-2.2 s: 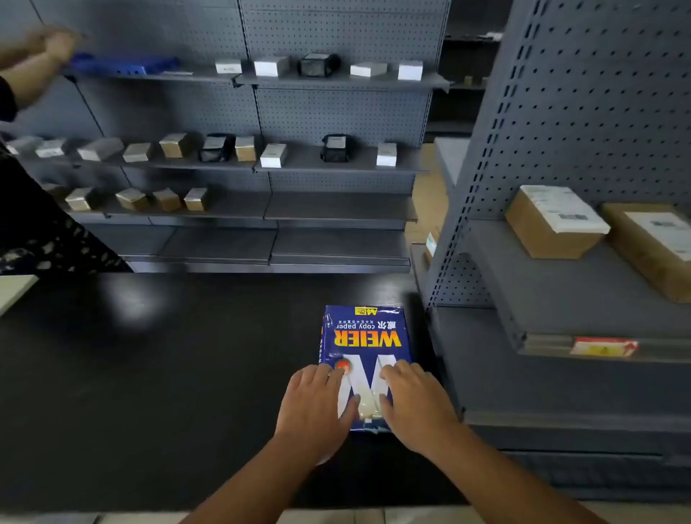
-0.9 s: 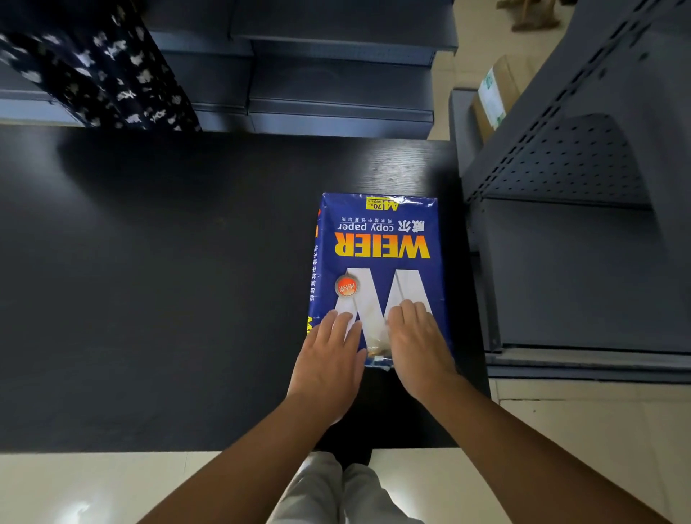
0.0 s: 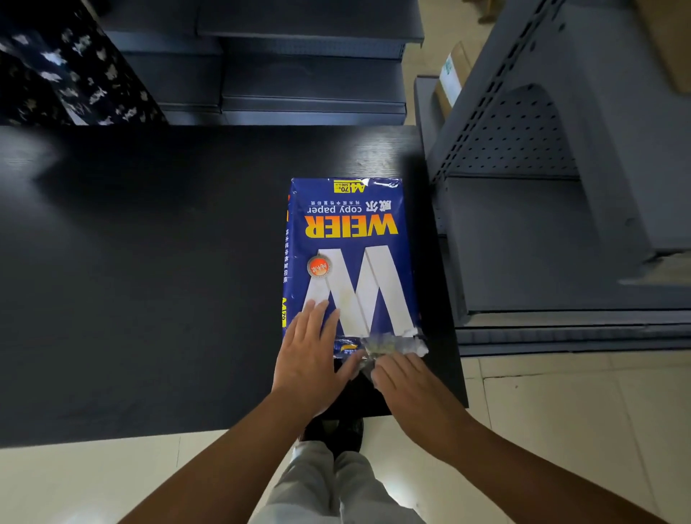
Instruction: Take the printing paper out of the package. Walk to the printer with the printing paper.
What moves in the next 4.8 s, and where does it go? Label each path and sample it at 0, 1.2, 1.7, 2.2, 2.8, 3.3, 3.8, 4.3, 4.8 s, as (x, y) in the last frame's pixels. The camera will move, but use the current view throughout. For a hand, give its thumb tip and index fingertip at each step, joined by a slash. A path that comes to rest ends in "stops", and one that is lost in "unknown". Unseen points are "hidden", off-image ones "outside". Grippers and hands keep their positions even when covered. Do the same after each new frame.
stack of white printing paper: hidden hidden hidden hidden hidden hidden (359, 371) (364, 418) outside
left hand: (363, 350)/(336, 309) (339, 337)/(337, 333) (341, 387)/(348, 368) (343, 408)/(350, 378) (344, 411)/(350, 379) (342, 405)/(349, 378) (291, 380)/(298, 399) (313, 436)/(291, 399) outside
right hand: (390, 405)/(384, 375) (392, 378)/(394, 367) (411, 343)/(416, 332) (407, 341)/(408, 340) (399, 336)/(409, 335) (397, 337)/(405, 336) (421, 383)/(416, 340) (411, 399)/(411, 379) outside/(463, 510)

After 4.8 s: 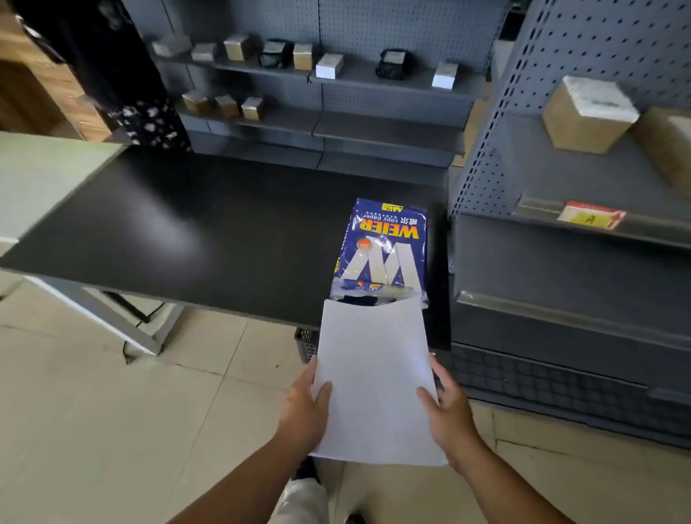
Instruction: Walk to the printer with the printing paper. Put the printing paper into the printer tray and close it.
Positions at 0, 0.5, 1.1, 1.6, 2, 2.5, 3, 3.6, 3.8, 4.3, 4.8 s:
stack of white printing paper: (377, 380) (187, 434) outside outside outside outside outside outside outside outside outside
left hand: (329, 383)/(319, 356) (132, 469)/(106, 443) outside outside outside outside outside outside outside outside outside
right hand: (420, 393)/(426, 358) (252, 411)/(243, 369) outside outside outside outside outside outside outside outside outside

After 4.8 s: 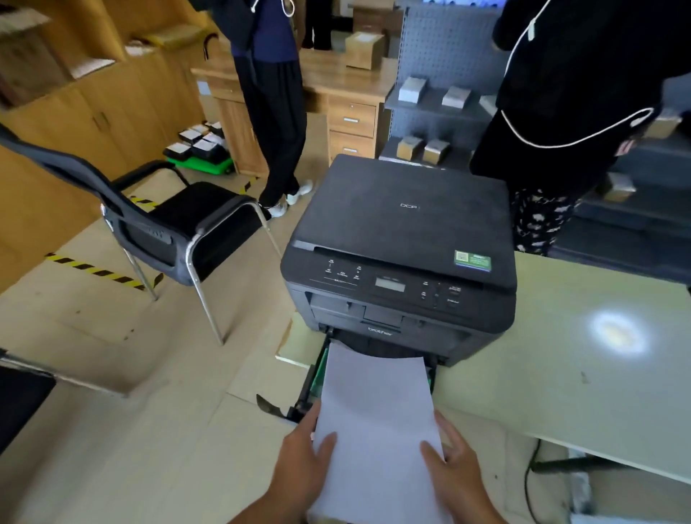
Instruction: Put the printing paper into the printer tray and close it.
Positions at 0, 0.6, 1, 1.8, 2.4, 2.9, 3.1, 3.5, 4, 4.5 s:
stack of white printing paper: (377, 434) (374, 395) (373, 372) (369, 369) (370, 370) (370, 372) (370, 372) (369, 375) (382, 347) hidden
black printer paper tray with green guides: (315, 380) (315, 380) (315, 380) (315, 380) (315, 380) (315, 380) (315, 380) (374, 397) (373, 369) (371, 358)
left hand: (332, 434)/(325, 398) (331, 389)/(331, 363) (318, 391)/(323, 373) (320, 370)/(322, 365) (332, 378)/(326, 356) (335, 395)/(330, 371) (338, 438)/(335, 436) (326, 472)/(331, 462) (358, 391)/(361, 359) (363, 374)/(364, 338)
right hand: (426, 447)/(431, 414) (417, 407)/(429, 379) (415, 371)/(425, 361) (426, 404)/(425, 408) (424, 404)/(420, 413) (419, 402)/(422, 409) (388, 425)/(396, 446) (364, 465)/(365, 457) (395, 395)/(391, 370) (399, 384)/(397, 341)

